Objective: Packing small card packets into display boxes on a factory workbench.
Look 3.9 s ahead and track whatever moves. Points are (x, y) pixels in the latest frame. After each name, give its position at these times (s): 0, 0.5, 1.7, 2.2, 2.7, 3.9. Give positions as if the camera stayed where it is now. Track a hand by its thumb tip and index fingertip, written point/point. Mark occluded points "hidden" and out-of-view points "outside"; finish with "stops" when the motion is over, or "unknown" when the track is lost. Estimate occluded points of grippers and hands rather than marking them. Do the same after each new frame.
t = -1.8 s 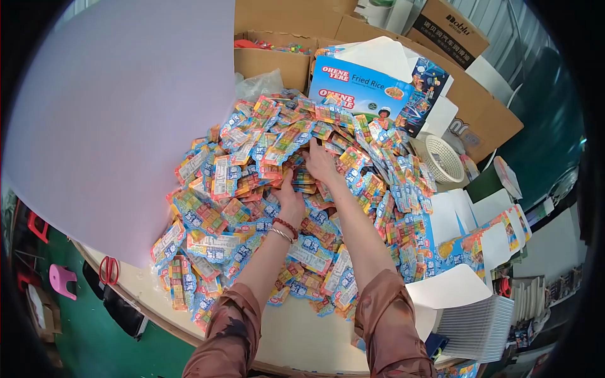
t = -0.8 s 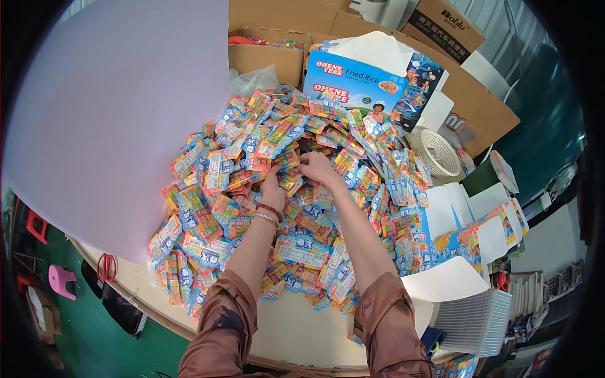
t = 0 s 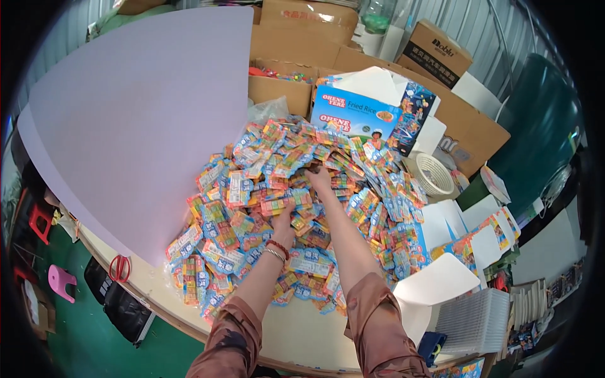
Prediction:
stack of colorful card packets: (291, 204) (304, 207) (291, 288) (285, 294) (288, 306) (299, 321)
left hand: (294, 203)/(289, 204) (309, 211)/(308, 209) (294, 288)/(290, 279) (286, 295)/(284, 286) (281, 305)/(285, 294) (304, 338)/(295, 316)
right hand: (303, 171)/(315, 167) (333, 184)/(335, 179) (312, 299)/(313, 287) (311, 242)/(313, 244) (328, 311)/(329, 301) (311, 350)/(315, 316)

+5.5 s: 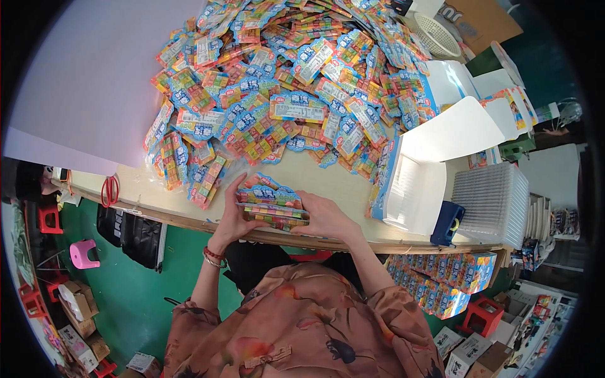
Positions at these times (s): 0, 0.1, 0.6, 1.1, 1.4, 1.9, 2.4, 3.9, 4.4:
stack of colorful card packets: (272, 203) (272, 203) (269, 186) (272, 188) (273, 191) (266, 196) (279, 201) (289, 191) (286, 190)
left hand: (267, 223)/(240, 173) (265, 225)/(234, 168) (262, 202)/(225, 164) (259, 203)/(231, 163) (261, 202)/(222, 164) (258, 212)/(260, 194) (268, 212)/(259, 186) (285, 212)/(252, 166) (278, 208)/(269, 171)
right hand: (294, 229)/(293, 192) (293, 229)/(291, 193) (292, 207)/(280, 169) (291, 208)/(287, 174) (291, 207)/(287, 180) (308, 191)/(308, 173) (306, 166)/(306, 150) (323, 180)/(311, 159) (292, 152)/(290, 142)

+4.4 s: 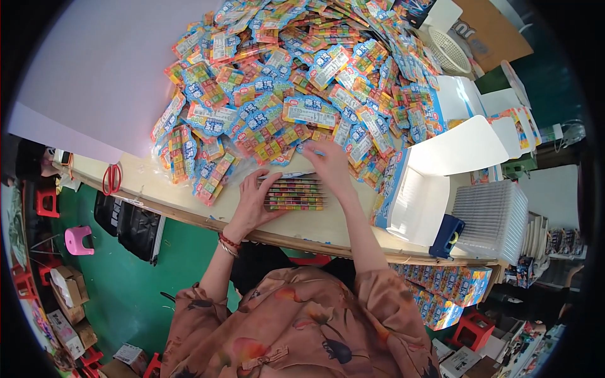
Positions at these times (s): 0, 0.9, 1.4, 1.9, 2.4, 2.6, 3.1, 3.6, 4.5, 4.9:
stack of colorful card packets: (294, 193) (296, 195) (295, 193) (296, 194) (303, 200) (307, 201) (304, 204) (299, 208) stops
blue and orange card packet: (265, 134) (263, 119) (272, 134) (289, 152) stops
left hand: (285, 210)/(280, 172) (288, 215)/(278, 181) (288, 213)/(275, 178) (292, 218)/(266, 164) (291, 220)/(268, 164) (293, 226)/(274, 168) (290, 225)/(275, 166) (285, 230)/(275, 171) stops
right hand: (303, 156)/(303, 145) (284, 148)/(273, 115) (298, 168)/(287, 135) (298, 174)/(292, 164) (346, 191)/(329, 168) (364, 193)/(348, 166) (308, 229)/(342, 185) (332, 231)/(336, 189) (331, 213)/(338, 190) (333, 213)/(336, 203)

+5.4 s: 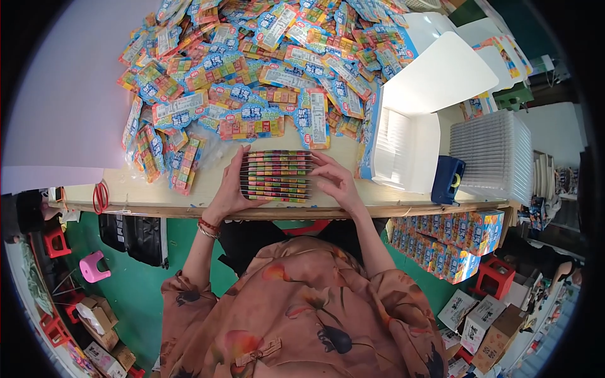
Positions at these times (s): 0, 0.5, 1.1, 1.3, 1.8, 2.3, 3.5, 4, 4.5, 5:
stack of colorful card packets: (277, 176) (277, 175) (278, 177) (276, 174) (413, 156) (414, 161) (400, 164) (398, 163) (408, 175) (407, 175)
left hand: (268, 201)/(241, 145) (267, 201)/(242, 145) (265, 202)/(242, 144) (263, 200)/(240, 140) (384, 168)/(409, 119) (390, 177)/(399, 132) (376, 170)/(386, 142) (376, 166)/(388, 138) (371, 189)/(405, 145) (376, 173)/(407, 148)
right hand: (317, 185)/(312, 173) (314, 192)/(313, 168) (302, 197)/(304, 152) (300, 196)/(301, 153) (410, 190)/(435, 140) (419, 190)/(433, 163) (411, 177)/(415, 173) (413, 177)/(415, 178) (433, 156)/(444, 151) (442, 155)/(445, 149)

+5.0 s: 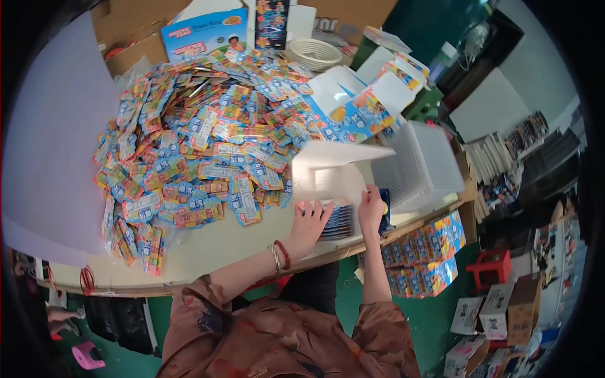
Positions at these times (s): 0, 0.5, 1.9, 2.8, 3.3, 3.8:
stack of colorful card packets: (335, 221) (337, 186) (328, 181) stops
open white display box: (329, 185) (337, 153) stops
stack of colorful card packets: hidden hidden (206, 211) (211, 216) (216, 219) (233, 239)
left hand: (309, 229)/(327, 199) (317, 195)/(334, 164) (196, 232)/(175, 219) (215, 245)/(220, 236) (227, 229)/(191, 198) (229, 249)/(221, 225)
right hand: (364, 192)/(365, 186) (360, 163)/(368, 156) (219, 210)/(222, 198) (229, 204)/(233, 203) (225, 239)/(222, 213) (246, 225)/(242, 217)

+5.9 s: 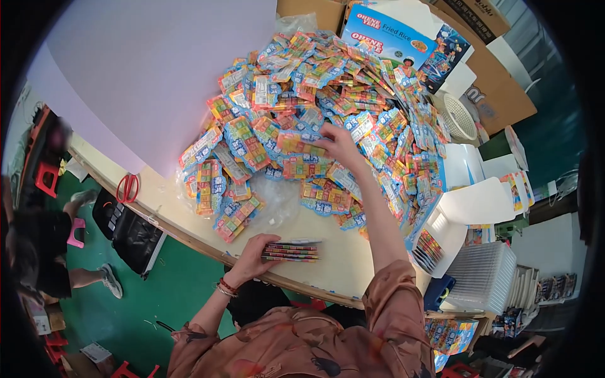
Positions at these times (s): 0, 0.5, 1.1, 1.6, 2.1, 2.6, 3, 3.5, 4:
stack of colorful card packets: (290, 251) (290, 248) (311, 245) (313, 242) (316, 242) (316, 252) stops
blue and orange card packet: (302, 142) (306, 181) hidden hidden hidden hidden hidden hidden hidden
blue and orange card packet: hidden hidden (392, 194) (392, 194) (395, 189) (332, 230) hidden hidden hidden
blue and orange card packet: hidden hidden hidden hidden hidden (383, 209) (383, 209) (381, 230) (336, 221)
left hand: (280, 262)/(279, 239) (279, 261)/(276, 238) (299, 261)/(292, 217) (302, 258)/(301, 226) (304, 258)/(303, 226) (304, 265)/(306, 231) stops
right hand: (316, 148)/(323, 141) (321, 184)/(322, 176) (328, 231)/(327, 220) (372, 217)/(394, 205) (396, 211)/(404, 196) (341, 229)/(349, 215) (351, 215)/(348, 217) (364, 210)/(370, 207) (318, 203)/(326, 203)

